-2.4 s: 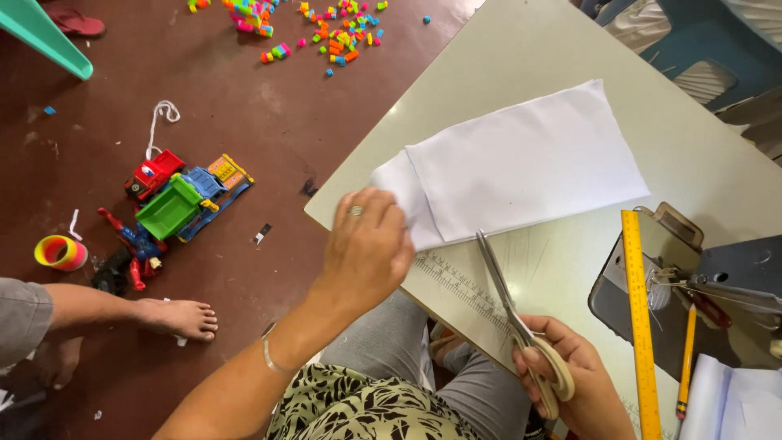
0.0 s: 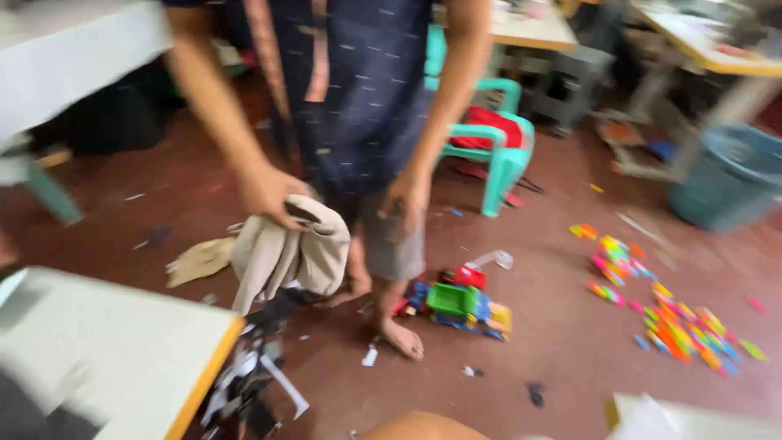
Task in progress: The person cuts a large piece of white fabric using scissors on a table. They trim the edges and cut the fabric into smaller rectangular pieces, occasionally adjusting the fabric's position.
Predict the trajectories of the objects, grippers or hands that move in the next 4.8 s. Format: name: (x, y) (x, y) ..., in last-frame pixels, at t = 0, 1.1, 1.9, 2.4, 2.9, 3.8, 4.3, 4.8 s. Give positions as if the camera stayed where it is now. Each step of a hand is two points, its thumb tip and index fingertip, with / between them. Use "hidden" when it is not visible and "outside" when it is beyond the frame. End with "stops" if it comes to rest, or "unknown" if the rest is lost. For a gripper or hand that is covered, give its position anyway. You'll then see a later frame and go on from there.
large folded white fabric piece: (645, 420) outside outside outside outside outside outside outside
left hand: outside/(652, 418) outside outside outside outside outside outside outside

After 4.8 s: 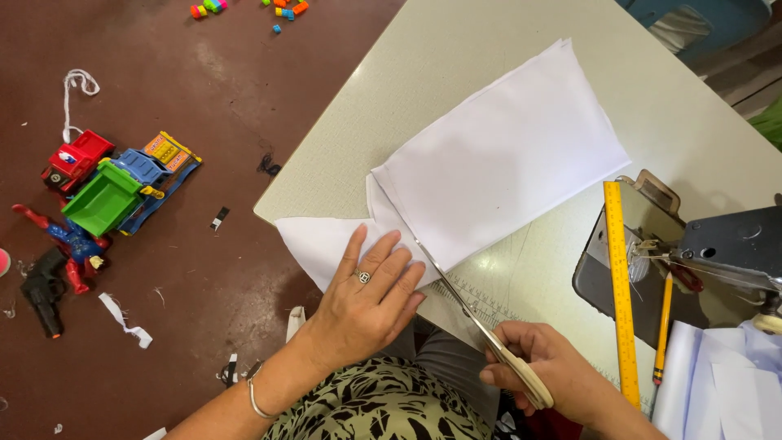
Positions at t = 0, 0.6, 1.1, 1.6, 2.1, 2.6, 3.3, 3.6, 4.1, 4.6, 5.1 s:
scissors with cream handles: (484, 330) (479, 325) (476, 323) (477, 329) (469, 315) (471, 315) (466, 304) (464, 302) (454, 280) (454, 291) (440, 275)
left hand: (425, 291)/(419, 267) (420, 297)/(414, 268) (419, 297)/(414, 268) (419, 300)/(414, 268) (419, 299)/(415, 270) (418, 300)/(416, 268) (419, 296)/(416, 264) (408, 256)/(395, 223) (401, 248)/(390, 213) (402, 250)/(386, 211) (398, 249)/(383, 212)
right hand: (477, 375)/(494, 368) (471, 366)/(489, 364) (468, 359)/(486, 361) (468, 372)/(485, 369) (457, 348)/(479, 351) (461, 358)/(483, 357) (456, 343)/(473, 341) (454, 344)/(474, 344) (441, 318)/(464, 321) (443, 331)/(466, 332) (429, 316)/(455, 322)

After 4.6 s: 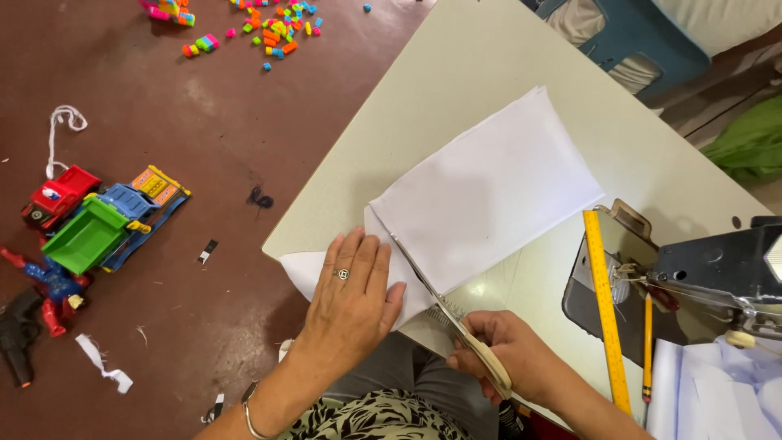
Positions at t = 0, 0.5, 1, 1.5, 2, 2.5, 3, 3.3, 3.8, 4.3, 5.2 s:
large folded white fabric piece: (489, 193) (489, 191) (495, 188) (495, 187) (499, 187) (498, 187) (499, 186) (500, 186) (499, 185) (499, 184) (439, 181)
scissors with cream handles: (452, 318) (439, 303) (445, 303) (447, 305) (440, 293) (439, 295) (434, 281) (436, 284) (427, 275) (429, 280) outside
small white fabric offcut: hidden hidden hidden hidden hidden hidden hidden hidden hidden (328, 282) (302, 327)
left hand: (403, 281)/(387, 245) (400, 280)/(386, 245) (401, 284)/(386, 245) (400, 284)/(384, 246) (401, 285)/(386, 245) (399, 286)/(385, 246) (399, 284)/(385, 246) (400, 284)/(386, 245) (398, 285)/(383, 248) (397, 284)/(383, 246) (320, 346)/(328, 337)
right hand: (444, 358)/(466, 358) (430, 343)/(456, 348) (440, 345)/(458, 347) (442, 348)/(463, 349) (431, 329)/(456, 332) (432, 333)/(456, 334) (427, 321)/(451, 321) (430, 322)/(450, 323) (419, 308)/(444, 313) (424, 318)/(439, 314) outside

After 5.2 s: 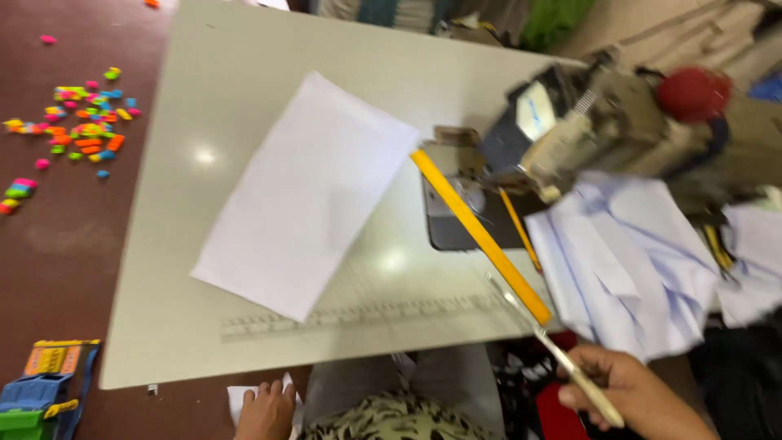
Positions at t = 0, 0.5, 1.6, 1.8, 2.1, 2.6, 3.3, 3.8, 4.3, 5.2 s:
large folded white fabric piece: (305, 196) (243, 184) (267, 152) (271, 147) (202, 190) (268, 235) (305, 221) (316, 229) (307, 231) (304, 213)
scissors with cream handles: (556, 352) (597, 368) (742, 295) outside (629, 370) (569, 244) hidden hidden hidden hidden
small white fabric offcut: (259, 403) hidden hidden hidden hidden (275, 414) stops
left hand: (285, 408)/(291, 394) (381, 260)/(357, 228) unknown
right hand: (559, 397)/(565, 382) (604, 410)/(596, 393) (721, 302)/(720, 315) (750, 356)/(758, 348) (630, 409)/(628, 392) (568, 258)/(568, 262) (502, 172)/(511, 172) (523, 222)/(534, 214) (412, 335)/(408, 289) (449, 346)/(431, 325)

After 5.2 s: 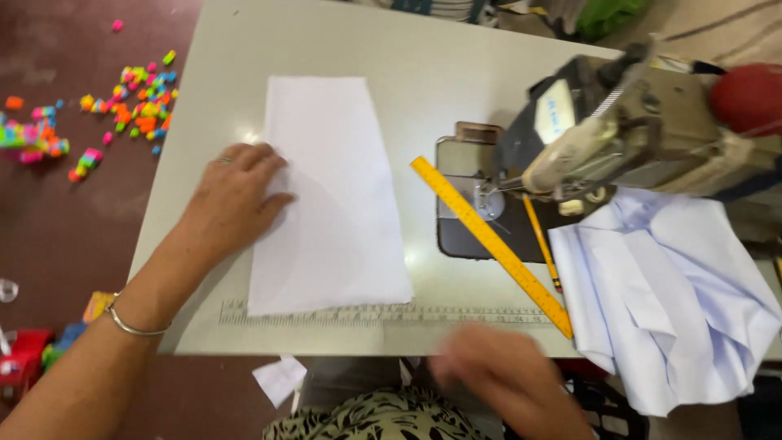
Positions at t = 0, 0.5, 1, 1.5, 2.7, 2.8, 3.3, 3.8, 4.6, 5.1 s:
large folded white fabric piece: (328, 196) (335, 188) (335, 209) (329, 213) (325, 249) (329, 250) (336, 254) (281, 268) (271, 270) (276, 258)
left hand: (290, 196)/(283, 166) (340, 296)/(344, 280) (387, 325)/(379, 298) (333, 192)/(308, 144) (373, 286)/(340, 224) (349, 278)/(312, 219) (274, 279)/(218, 230) (332, 287)/(318, 239) (412, 251)/(394, 189) (413, 258)/(389, 187)

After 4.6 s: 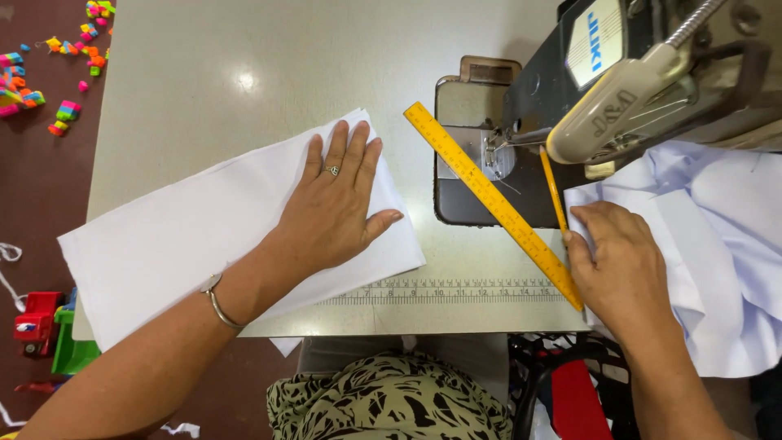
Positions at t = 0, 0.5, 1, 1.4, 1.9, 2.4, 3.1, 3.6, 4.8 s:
scissors with cream handles: hidden hidden hidden (597, 176) (481, 370) (463, 351) (463, 358) (457, 350) (453, 329)
left hand: (400, 216)/(377, 143) (401, 223)/(372, 140) (403, 220)/(375, 142) (412, 247)/(378, 144) (418, 264)/(388, 151) (418, 267)/(388, 151) stops
right hand: (572, 237)/(574, 210) (615, 193)/(615, 171) (570, 112)/(579, 99) (591, 157)/(611, 142) (514, 411)/(482, 369) (459, 389)/(458, 340) (457, 407)/(463, 350) (445, 387)/(449, 337) (443, 359)/(447, 317)

